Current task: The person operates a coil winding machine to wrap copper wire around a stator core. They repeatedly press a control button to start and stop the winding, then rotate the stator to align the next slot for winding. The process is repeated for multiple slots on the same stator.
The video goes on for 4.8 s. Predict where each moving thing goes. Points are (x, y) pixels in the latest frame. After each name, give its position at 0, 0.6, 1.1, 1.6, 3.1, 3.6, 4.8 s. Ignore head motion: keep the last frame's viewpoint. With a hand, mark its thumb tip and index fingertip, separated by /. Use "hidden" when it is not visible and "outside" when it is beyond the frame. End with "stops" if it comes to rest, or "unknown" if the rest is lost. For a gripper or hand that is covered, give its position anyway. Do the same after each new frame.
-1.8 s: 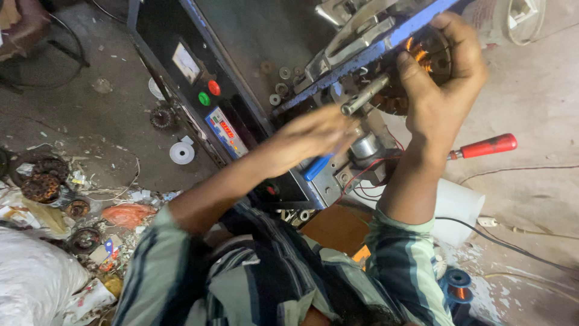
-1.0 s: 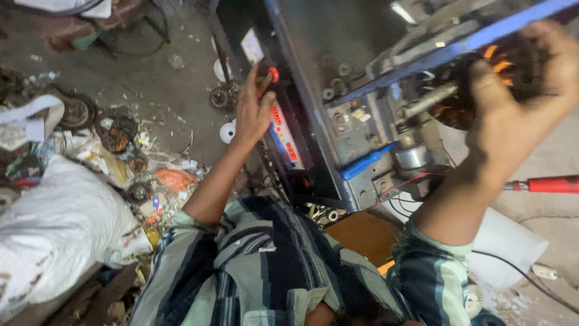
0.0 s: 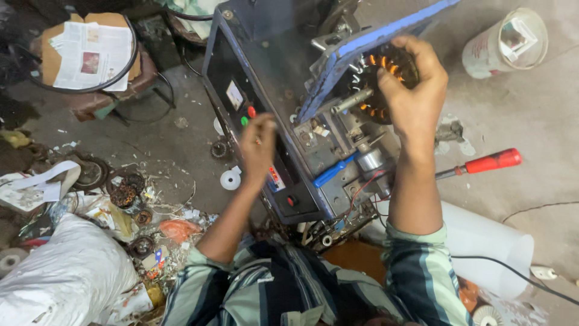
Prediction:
stator with copper coils and steel shaft: (382, 83) (380, 88) (388, 90) (388, 90) stops
left hand: (272, 123)/(271, 116) (352, 80)/(363, 71) (357, 84)/(364, 73) (363, 87)/(369, 78) (349, 84)/(368, 76) (357, 86)/(364, 78) (359, 87)/(366, 77)
right hand: (385, 71)/(398, 43) (379, 75)/(391, 48) (379, 79)/(390, 53) (379, 79)/(391, 52) (380, 80)/(394, 51) (379, 78)/(393, 56) (380, 79)/(394, 56)

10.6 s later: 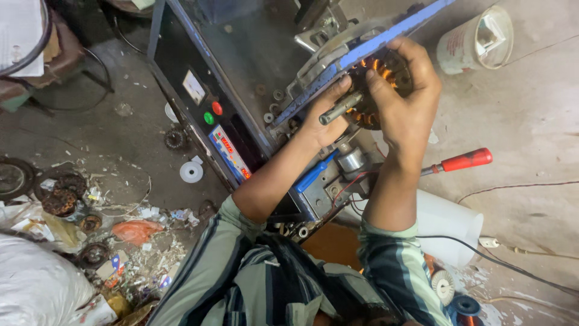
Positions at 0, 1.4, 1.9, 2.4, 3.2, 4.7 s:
stator with copper coils and steel shaft: (373, 89) (376, 78) (373, 77) (374, 78) (375, 75) (376, 93)
left hand: (345, 80)/(363, 69) outside outside outside (350, 100)/(342, 61) (341, 114)/(331, 80)
right hand: (371, 76)/(388, 46) (373, 63)/(390, 31) (371, 62)/(387, 29) (370, 65)/(387, 33) (379, 76)/(397, 36) (382, 89)/(403, 58)

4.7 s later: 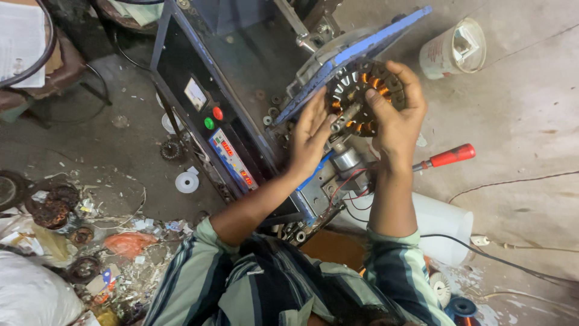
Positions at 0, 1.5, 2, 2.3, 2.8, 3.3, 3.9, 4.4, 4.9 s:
left hand: (332, 117)/(322, 86) (293, 33)/(293, 23) (237, 90)/(234, 86) (211, 130)/(212, 124) (199, 123)/(194, 114) (208, 128)/(205, 121) (325, 87)/(342, 78) (332, 83)/(351, 72) (341, 92)/(350, 88)
right hand: (369, 94)/(387, 66) (361, 80)/(374, 50) (362, 78)/(376, 48) (362, 78)/(375, 48) (362, 78)/(374, 50) (360, 77)/(375, 48) (360, 76)/(376, 48) (361, 79)/(378, 51) (367, 75)/(383, 54)

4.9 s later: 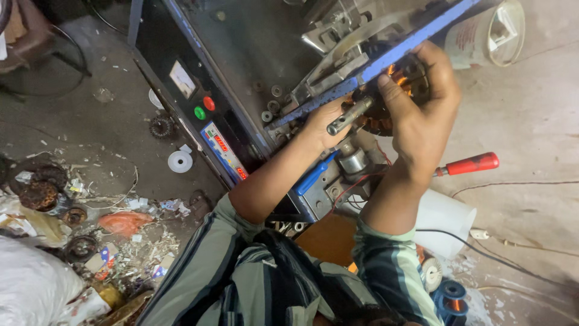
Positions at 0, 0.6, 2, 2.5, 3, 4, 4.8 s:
left hand: (349, 85)/(359, 79) (346, 84)/(357, 84) (338, 80)/(351, 75) (341, 82)/(355, 77) (334, 90)/(350, 84) (339, 89)/(355, 86) (348, 94)/(356, 90)
right hand: (382, 78)/(403, 55) (383, 72)/(407, 42) (375, 82)/(400, 53) (378, 85)/(403, 54) (379, 87)/(401, 60) (382, 81)/(407, 55) (382, 81)/(407, 54)

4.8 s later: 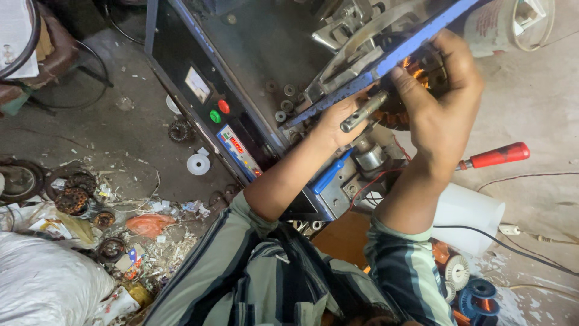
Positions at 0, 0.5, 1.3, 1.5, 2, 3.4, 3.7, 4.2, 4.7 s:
left hand: (363, 84)/(372, 79) (359, 84)/(374, 72) (365, 81)/(380, 68) (365, 80)/(381, 68) (367, 79)/(383, 69) (359, 78)/(374, 68) (357, 77)/(371, 66) (363, 79)/(374, 67) (362, 76)/(376, 64)

